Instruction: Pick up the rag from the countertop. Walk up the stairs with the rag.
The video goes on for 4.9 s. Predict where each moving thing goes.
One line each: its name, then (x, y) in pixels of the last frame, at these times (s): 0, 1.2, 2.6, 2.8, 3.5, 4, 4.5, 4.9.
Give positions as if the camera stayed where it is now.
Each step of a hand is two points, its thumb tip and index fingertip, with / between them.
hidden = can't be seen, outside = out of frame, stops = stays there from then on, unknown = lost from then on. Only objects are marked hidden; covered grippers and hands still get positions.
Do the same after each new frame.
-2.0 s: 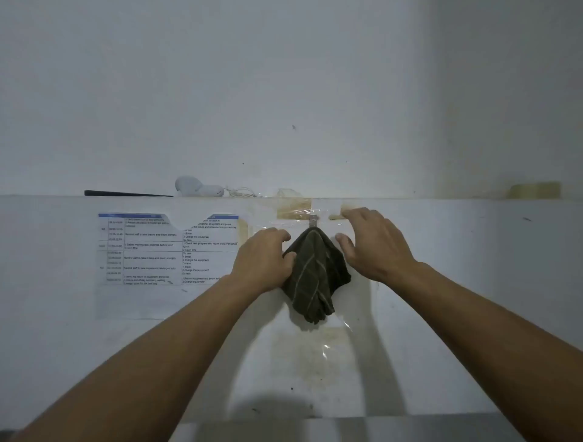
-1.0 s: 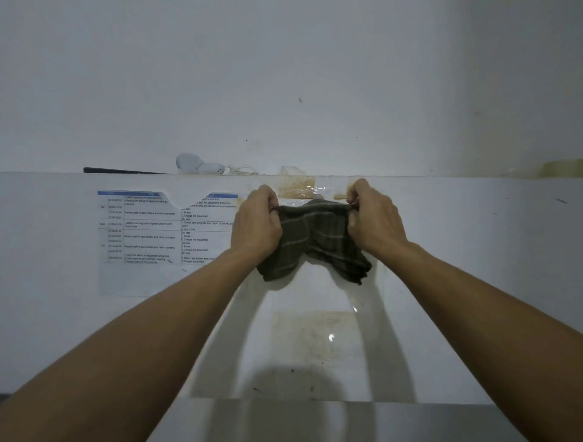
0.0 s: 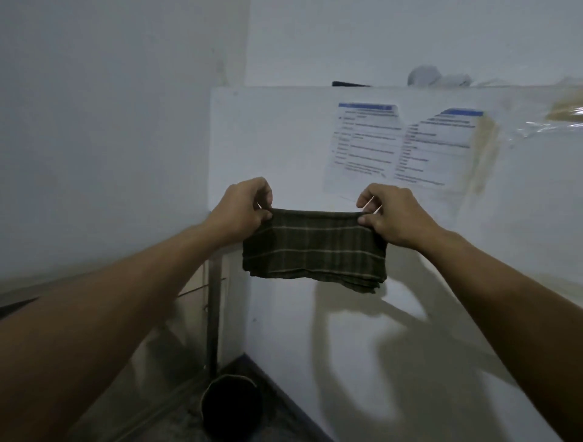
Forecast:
dark green plaid rag: (315, 247) outside hidden hidden hidden hidden hidden hidden
left hand: (265, 213)/(268, 206) outside unknown
right hand: (358, 221)/(359, 208) outside unknown

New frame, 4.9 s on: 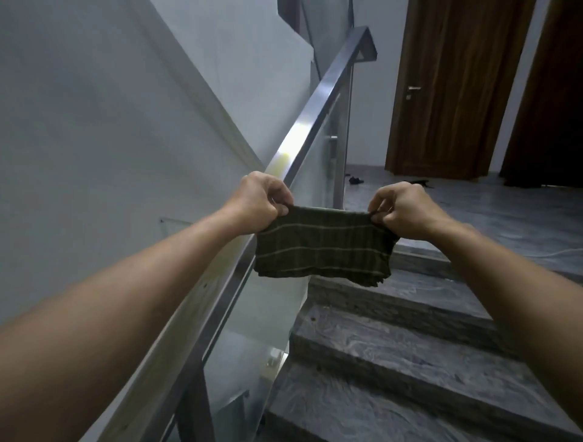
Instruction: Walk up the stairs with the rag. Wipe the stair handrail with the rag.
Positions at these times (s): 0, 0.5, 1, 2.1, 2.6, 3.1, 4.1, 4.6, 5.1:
dark green plaid rag: (324, 243) (346, 160) (336, 106) (302, 126) (298, 134) (287, 156) (252, 226) (217, 285) (145, 416)
left hand: (287, 206)/(293, 205) (313, 136)/(318, 133) (316, 95)/(315, 91) (307, 142)/(290, 120) (303, 151)/(283, 128) (291, 178)/(268, 151) (255, 254)/(221, 221) (220, 318)/(178, 283) outside/(83, 431)
right hand: (375, 217)/(369, 213) (386, 131)/(379, 128) (354, 86)/(354, 75) (313, 128)/(299, 103) (312, 132)/(295, 110) (303, 156)/(282, 133) (273, 218)/(249, 193) (243, 271)/(214, 244) (179, 398)/(143, 351)

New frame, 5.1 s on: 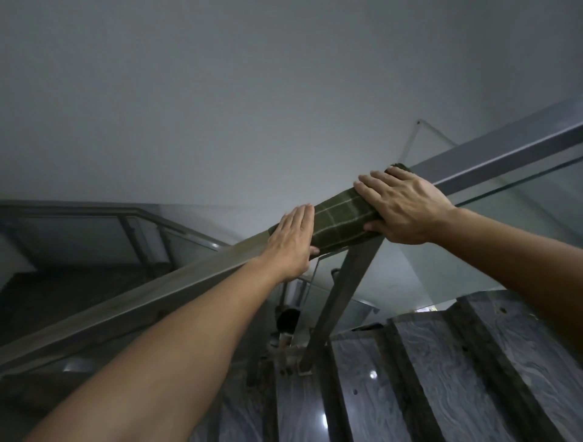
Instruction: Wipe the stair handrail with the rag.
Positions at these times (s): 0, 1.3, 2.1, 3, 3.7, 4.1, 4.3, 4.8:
dark green plaid rag: (338, 220) (213, 272) (172, 289) (132, 307) (67, 334) (36, 348) (19, 355) outside
left hand: (321, 247)/(310, 199) (198, 298)/(195, 258) (156, 307)/(151, 277) (116, 323)/(111, 293) (47, 351)/(44, 323) (19, 363)/(19, 333) (1, 370)/(2, 340) outside
right hand: (362, 226)/(360, 182) (220, 282)/(228, 242) (197, 295)/(182, 269) (142, 314)/(131, 286) (81, 342)/(74, 317) (52, 358)/(45, 332) (33, 365)/(29, 339) outside

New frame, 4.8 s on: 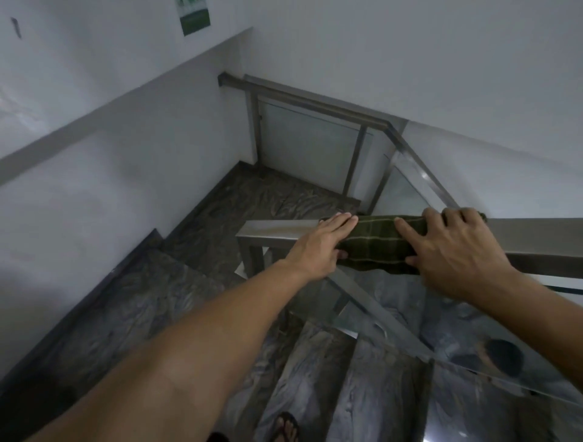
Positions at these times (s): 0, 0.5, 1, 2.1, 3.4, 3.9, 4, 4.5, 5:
dark green plaid rag: (383, 242) (328, 237) (279, 235) (263, 235) (254, 231) (250, 235) (252, 235) (250, 240) (247, 238)
left hand: (343, 250)/(352, 212) (300, 245)/(307, 213) (257, 243)/(263, 217) (245, 243)/(249, 219) (241, 239)/(255, 229) (242, 239)/(257, 234) (243, 239)/(258, 236) (246, 247)/(264, 239) (255, 239)/(263, 238)
right hand: (404, 256)/(400, 211) (339, 250)/(340, 213) (290, 251)/(294, 221) (273, 252)/(271, 222) (255, 246)/(258, 214) (241, 242)/(256, 219) (241, 242)/(257, 220) (237, 250)/(250, 221) (245, 235)/(240, 229)

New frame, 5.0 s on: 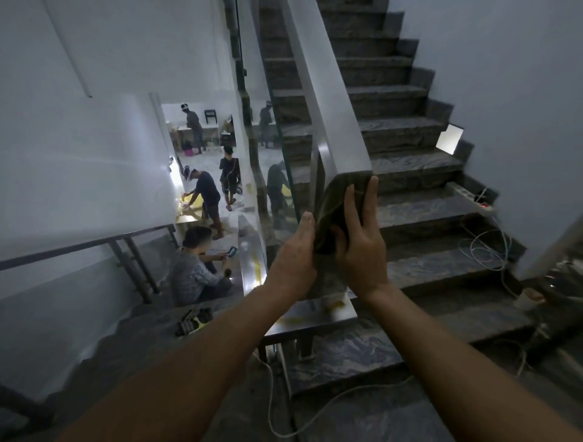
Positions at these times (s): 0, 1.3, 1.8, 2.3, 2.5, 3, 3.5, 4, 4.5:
dark green plaid rag: (337, 214) (314, 314) (280, 318) (263, 302) (262, 294) (259, 276) (255, 253) (247, 267) (258, 313)
left hand: (310, 254)/(311, 211) (320, 341)/(304, 306) (270, 309)/(254, 286) (260, 287)/(256, 264) (260, 278)/(258, 257) (259, 262)/(259, 243) (254, 245)/(245, 230) (245, 258)/(252, 259) (251, 294)/(256, 295)
right hand: (334, 223)/(351, 185) (330, 336)/(333, 294) (296, 341)/(288, 309) (260, 343)/(267, 315) (246, 335)/(262, 317) (239, 305)/(254, 275) (236, 281)/(251, 255) (238, 293)/(251, 265) (259, 347)/(264, 305)

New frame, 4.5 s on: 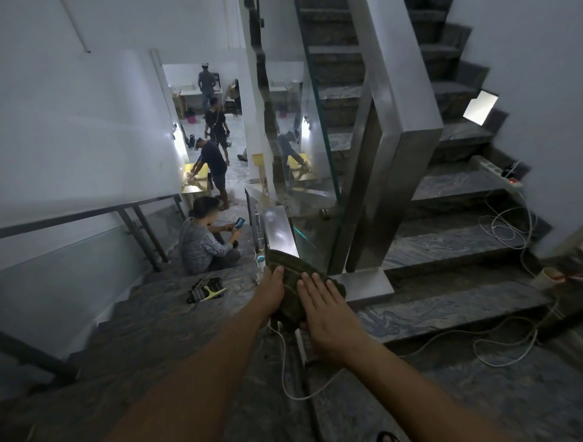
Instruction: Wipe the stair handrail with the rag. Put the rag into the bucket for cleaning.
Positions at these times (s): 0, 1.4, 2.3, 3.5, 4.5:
dark green plaid rag: (291, 284) (483, 362) outside outside outside
left hand: (282, 265)/(286, 266) (428, 343)/(436, 339) outside outside outside
right hand: (298, 319)/(298, 277) (525, 358)/(513, 360) outside outside outside

